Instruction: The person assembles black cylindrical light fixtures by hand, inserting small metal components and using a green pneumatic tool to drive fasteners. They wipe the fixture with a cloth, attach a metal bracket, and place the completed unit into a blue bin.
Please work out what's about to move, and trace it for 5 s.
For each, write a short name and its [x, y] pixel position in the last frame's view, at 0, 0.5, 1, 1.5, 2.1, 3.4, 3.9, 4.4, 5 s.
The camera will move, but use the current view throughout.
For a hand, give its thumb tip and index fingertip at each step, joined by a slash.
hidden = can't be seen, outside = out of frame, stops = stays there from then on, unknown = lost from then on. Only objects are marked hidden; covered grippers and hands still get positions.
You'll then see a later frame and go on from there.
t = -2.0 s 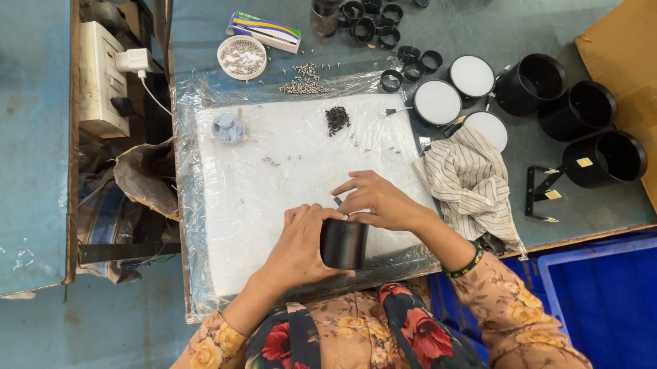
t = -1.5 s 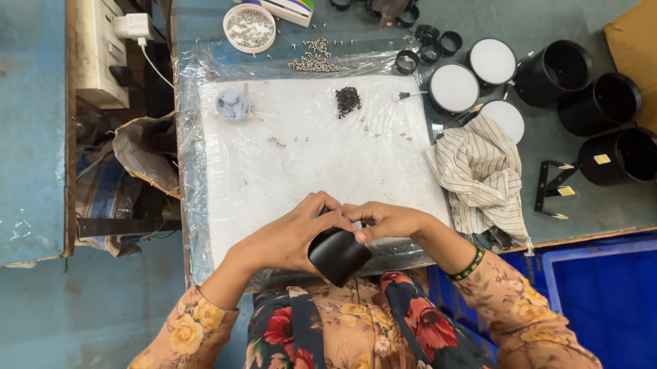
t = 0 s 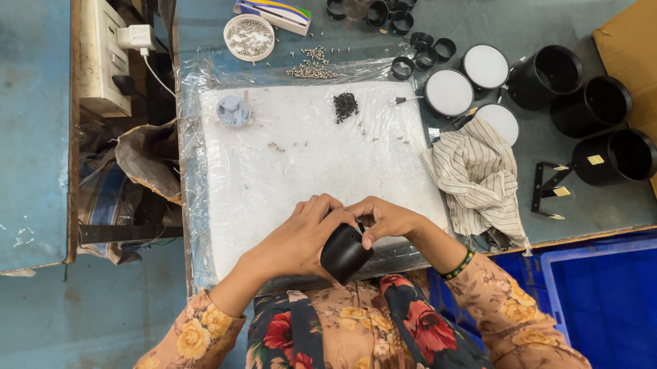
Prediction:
black cylindrical light fixture with wire: [346, 253] [347, 251] [346, 250] [350, 249] [353, 248] [351, 212] stops
left hand: [343, 286]/[355, 225] [344, 288]/[345, 221] [343, 284]/[349, 223] [341, 283]/[346, 218] [346, 283]/[345, 224] [357, 244]/[337, 187] stops
right hand: [367, 247]/[346, 233] [366, 246]/[349, 207] [367, 246]/[350, 206] [365, 245]/[347, 206] [390, 179]/[386, 174] [372, 174]/[369, 174] [352, 197]/[352, 194] stops

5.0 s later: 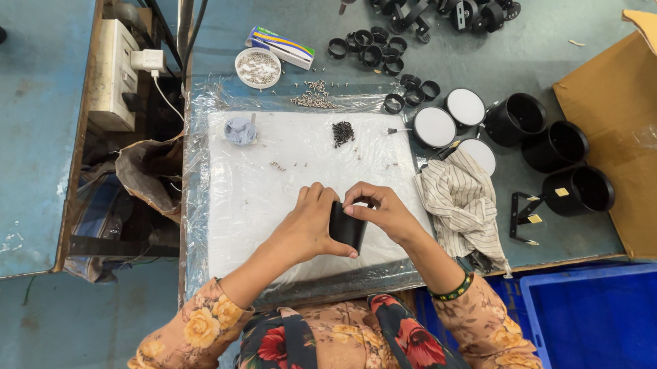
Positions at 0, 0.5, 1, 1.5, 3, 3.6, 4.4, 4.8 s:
black cylindrical light fixture with wire: [347, 228] [347, 228] [348, 227] [333, 229] [326, 235] [334, 229] [319, 240] [333, 264]
left hand: [352, 260]/[334, 206] [353, 259]/[334, 206] [358, 254]/[330, 208] [327, 201]/[334, 197] [316, 221]/[330, 205] [352, 266]/[327, 194] [312, 223]/[327, 207] [315, 239]/[322, 226]
right hand: [348, 212]/[348, 209] [351, 221]/[347, 211] [366, 199]/[363, 197] [361, 217]/[357, 214] [361, 202]/[353, 201] [361, 206]/[354, 205] [346, 221]/[343, 218] [362, 274]/[361, 269]

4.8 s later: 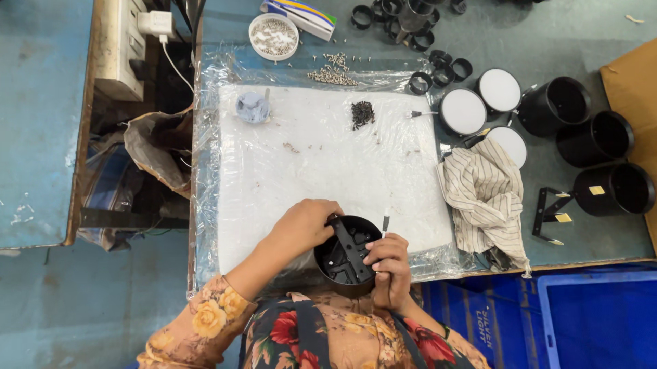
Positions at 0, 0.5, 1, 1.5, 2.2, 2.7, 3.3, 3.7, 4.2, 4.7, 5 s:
black cylindrical light fixture with wire: [349, 255] [349, 254] [346, 241] [335, 232] [335, 233] [340, 226] [336, 225] [334, 226] stops
left hand: [331, 228]/[338, 215] [329, 227]/[339, 216] [333, 231]/[348, 208] [330, 214]/[338, 206] [328, 215]/[338, 202] [352, 266]/[333, 196] [351, 248]/[335, 199] [351, 262]/[327, 199] [331, 213]/[330, 196] [328, 205]/[334, 200] [327, 201]/[331, 198]
right hand: [380, 270]/[379, 265] [379, 265]/[378, 261] [372, 214]/[366, 213] [353, 190]/[351, 190] [352, 188]/[350, 190] [361, 186]/[356, 190] [362, 199]/[353, 202] [360, 199]/[355, 199] stops

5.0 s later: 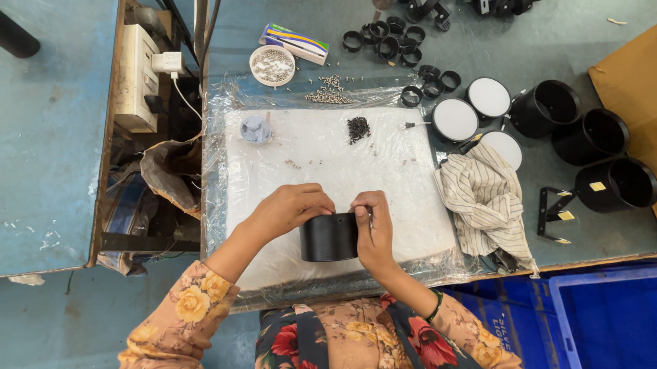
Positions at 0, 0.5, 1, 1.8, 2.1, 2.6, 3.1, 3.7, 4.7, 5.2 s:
green powered screwdriver: [382, 5] [382, 5] [382, 5] [382, 5] [382, 5] [382, 5] [382, 5] [382, 5] [396, 95] [405, 153]
left hand: [326, 212]/[330, 209] [322, 212]/[328, 208] [322, 211]/[326, 208] [321, 212]/[324, 208] [321, 212]/[324, 209] [321, 212]/[324, 209] [319, 220]/[319, 202] [334, 231]/[328, 219] [326, 228]/[322, 222] [326, 231]/[321, 225]
right hand: [358, 207]/[354, 207] [350, 216]/[350, 214] [343, 218]/[342, 215] [336, 221]/[338, 218] [338, 221]/[339, 219] [340, 221]/[341, 217] [335, 222]/[338, 220] [337, 223]/[346, 202] unknown

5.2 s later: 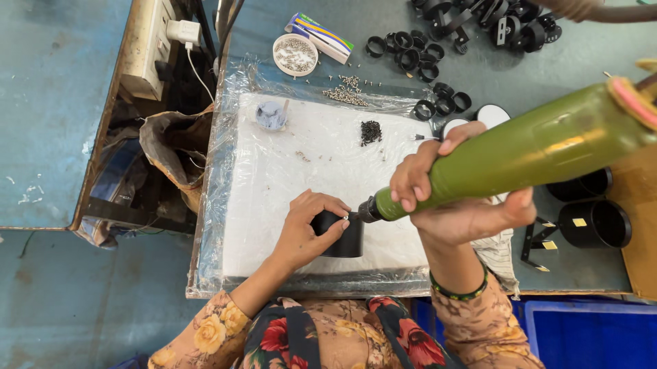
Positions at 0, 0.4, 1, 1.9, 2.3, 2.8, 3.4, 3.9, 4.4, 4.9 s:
green powered screwdriver: [513, 154] [493, 158] [471, 142] [468, 141] [469, 142] [476, 163] [480, 156] [481, 169] [487, 179] [493, 181]
left hand: [344, 225]/[340, 219] [343, 226]/[338, 220] [344, 227]/[340, 220] [343, 226]/[338, 217] [350, 248]/[339, 207] [350, 256]/[343, 212] [353, 270]/[345, 212] [358, 266]/[348, 211] stops
right hand: [543, 190]/[447, 156] [518, 193]/[432, 160] [493, 186]/[416, 150] [495, 183]/[408, 153] [482, 191]/[413, 149] [493, 211]/[414, 165] [507, 205]/[407, 173] [531, 215]/[406, 181] [512, 227]/[409, 179] [494, 229]/[408, 179]

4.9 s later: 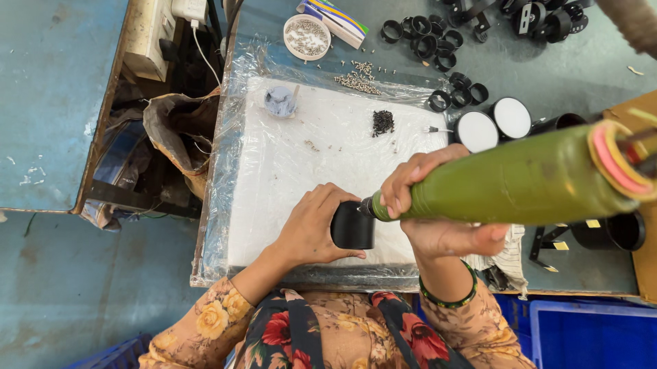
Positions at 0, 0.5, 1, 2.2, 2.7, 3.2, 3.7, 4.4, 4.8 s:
black cylindrical light fixture with wire: [351, 225] [352, 224] [354, 226] [366, 230] [367, 235] [364, 236] [358, 229] [359, 227] [364, 227]
green powered screwdriver: [518, 182] [516, 197] [498, 127] hidden hidden [477, 73] [477, 73] hidden hidden
left hand: [366, 258]/[356, 201] [367, 257]/[358, 199] [363, 256]/[357, 198] [360, 269]/[355, 191] [365, 263]/[368, 206] [364, 260]/[370, 209] [352, 253]/[355, 189] [354, 248]/[360, 190] [358, 251]/[370, 200]
right hand: [517, 234]/[423, 174] [520, 245]/[423, 180] [530, 181]/[432, 149] [372, 258]/[380, 204] [365, 258]/[380, 207] [369, 265]/[371, 207] [361, 269]/[367, 204] [367, 259]/[367, 205] [367, 254]/[379, 203]

